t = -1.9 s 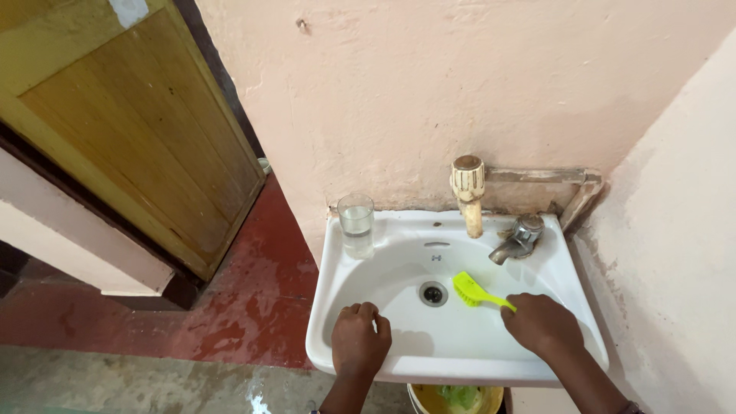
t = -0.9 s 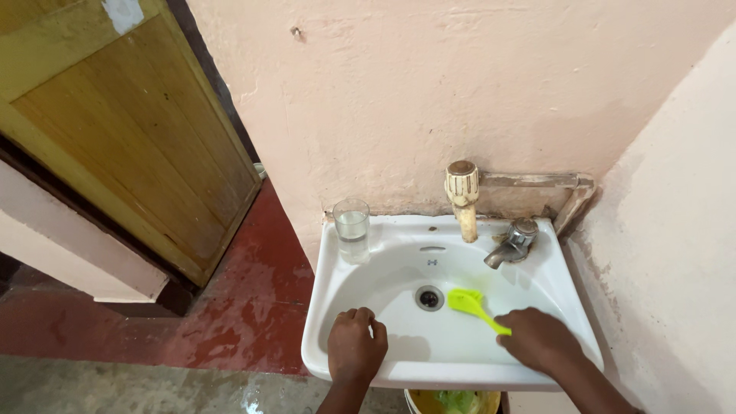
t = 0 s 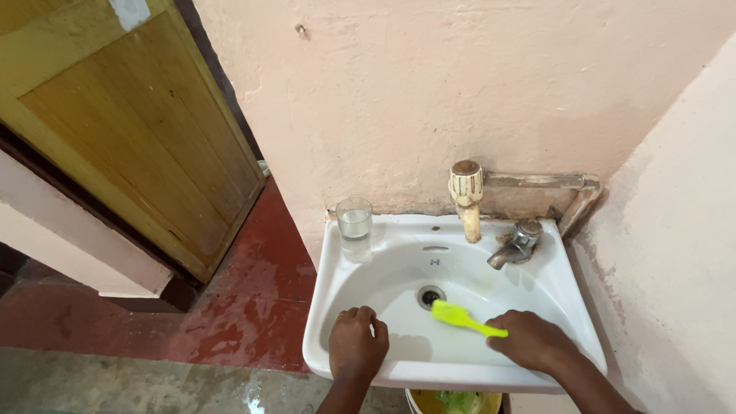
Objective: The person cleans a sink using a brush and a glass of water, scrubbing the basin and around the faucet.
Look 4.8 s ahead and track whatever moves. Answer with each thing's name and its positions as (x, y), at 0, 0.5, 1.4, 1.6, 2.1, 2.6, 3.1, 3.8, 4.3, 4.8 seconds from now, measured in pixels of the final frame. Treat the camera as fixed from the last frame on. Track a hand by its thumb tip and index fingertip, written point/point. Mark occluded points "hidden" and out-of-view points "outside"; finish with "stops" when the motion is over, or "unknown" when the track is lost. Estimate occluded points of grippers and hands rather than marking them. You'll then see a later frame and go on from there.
neon green scrub brush: (470, 323) (452, 323) (435, 330) (415, 331) (424, 314) (404, 320) (404, 306) (431, 292) (468, 298) (423, 297)
right hand: (491, 341)/(492, 327) (465, 346)/(464, 331) (455, 354)/(453, 339) (441, 350)/(439, 333) (438, 337)/(440, 327) (424, 343)/(423, 330) (419, 327)/(420, 312) (442, 317)/(449, 306) (473, 318)/(483, 312) (436, 324)/(441, 310)

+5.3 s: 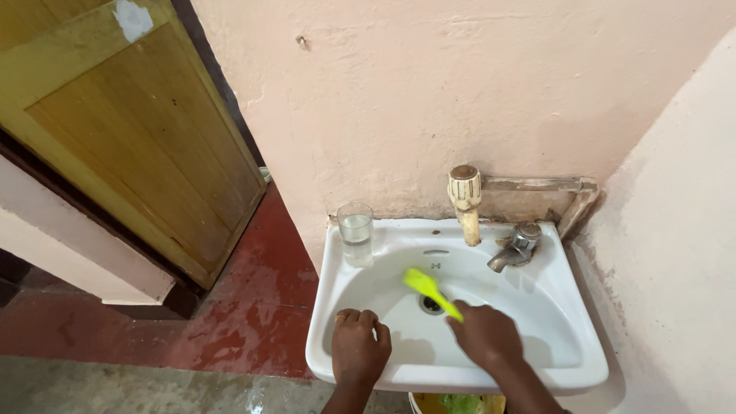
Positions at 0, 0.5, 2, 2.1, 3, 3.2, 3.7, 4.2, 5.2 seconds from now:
neon green scrub brush: (436, 296) (498, 307) (497, 292) (496, 305) (438, 304) (425, 318) (449, 302) (408, 325) (400, 321)
left hand: (376, 323)/(374, 324) (375, 321)/(372, 322) (380, 318)/(378, 318) (380, 318)/(378, 319) (378, 325)/(376, 323) (376, 329)/(376, 325) (388, 328)/(386, 327) (389, 341)/(388, 336) (329, 303)/(327, 288)
right hand: (451, 321)/(461, 312) (511, 325)/(520, 317) (511, 320)/(520, 309) (508, 324)/(517, 315) (451, 330)/(453, 316) (445, 341)/(443, 323) (466, 328)/(470, 311) (429, 354)/(429, 334) (427, 351)/(428, 332)

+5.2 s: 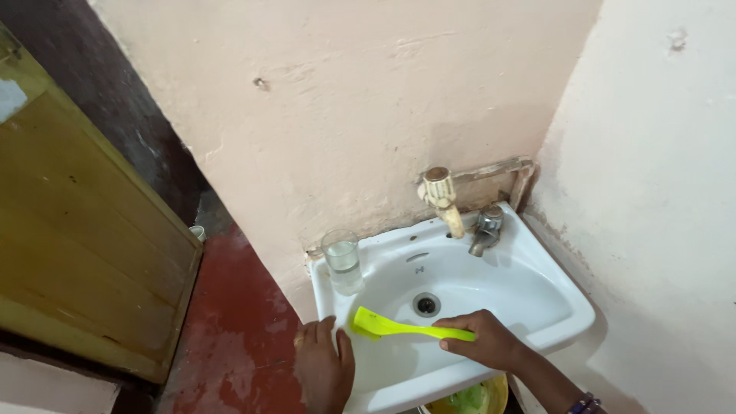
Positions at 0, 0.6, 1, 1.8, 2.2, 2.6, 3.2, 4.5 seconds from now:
neon green scrub brush: (409, 329) (412, 331) (429, 313) (415, 321) (423, 311) (413, 320) (417, 307) (445, 297)
left hand: (338, 336)/(332, 323) (341, 339)/(335, 311) (345, 343)/(338, 315) stops
right hand: (444, 346)/(437, 329) (449, 344)/(439, 332) (447, 325)/(449, 317) (443, 327)/(434, 322) (445, 318)/(442, 317) (440, 326)/(435, 318) (443, 326)/(440, 314) (457, 313)/(463, 302)

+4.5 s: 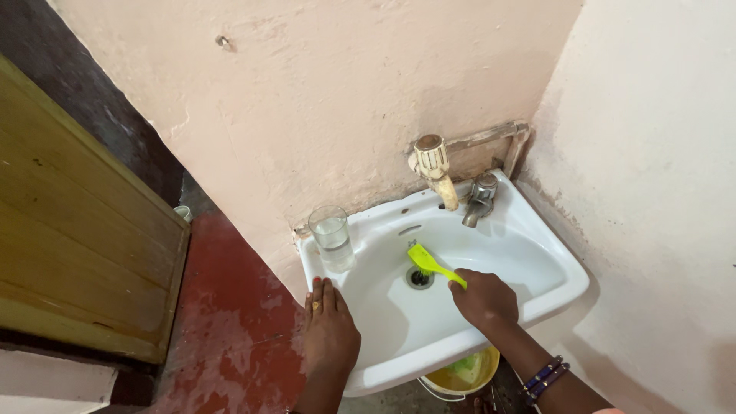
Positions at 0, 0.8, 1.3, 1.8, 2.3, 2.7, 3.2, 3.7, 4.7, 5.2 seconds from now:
neon green scrub brush: (438, 268) (439, 262) (441, 263) (447, 268) (413, 293) (419, 280) (426, 276) (435, 269) (415, 291) (434, 272)
right hand: (451, 284)/(456, 273) (455, 281)/(459, 270) (457, 281)/(462, 270) (459, 282)/(464, 274) (436, 297)/(434, 286) (442, 292)/(441, 280) (446, 290)/(445, 280) (450, 284)/(455, 276) (439, 299)/(436, 287) (451, 288)/(453, 278)

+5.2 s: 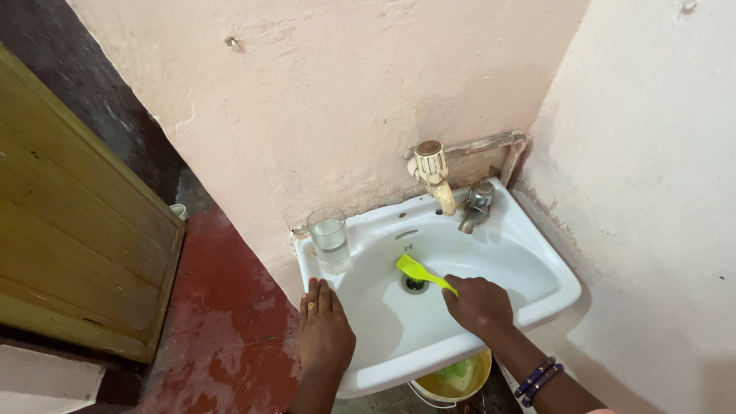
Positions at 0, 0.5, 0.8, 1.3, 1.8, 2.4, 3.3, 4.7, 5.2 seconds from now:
neon green scrub brush: (429, 277) (418, 287) (421, 285) (435, 269) (458, 268) (456, 269) (449, 275) (414, 292) (422, 297)
left hand: (335, 316)/(326, 286) (335, 315)/(327, 286) (337, 314)/(329, 286) (339, 305)/(331, 278) (346, 340)/(313, 314) (350, 337)/(299, 326) (325, 313)/(304, 338) stops
right hand: (445, 293)/(448, 284) (440, 300)/(438, 288) (441, 297)/(441, 285) (451, 283)/(452, 273) (478, 277)/(477, 265) (477, 279)/(474, 266) (473, 285)/(470, 274) (437, 297)/(431, 289) (447, 303)/(439, 294)

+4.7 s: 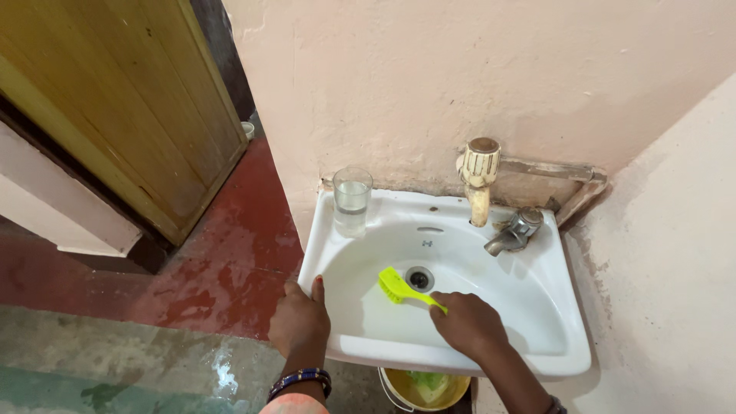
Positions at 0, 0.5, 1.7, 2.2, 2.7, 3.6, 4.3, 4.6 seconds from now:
neon green scrub brush: (413, 294) (419, 303) (419, 309) (409, 302) (408, 296) stops
right hand: (434, 310)/(432, 299) (440, 321)/(437, 308) (439, 330)/(437, 318) (427, 325)/(427, 312) (426, 318)/(427, 305) (429, 316)/(429, 312) (424, 312)/(428, 306) (423, 321)/(428, 311)

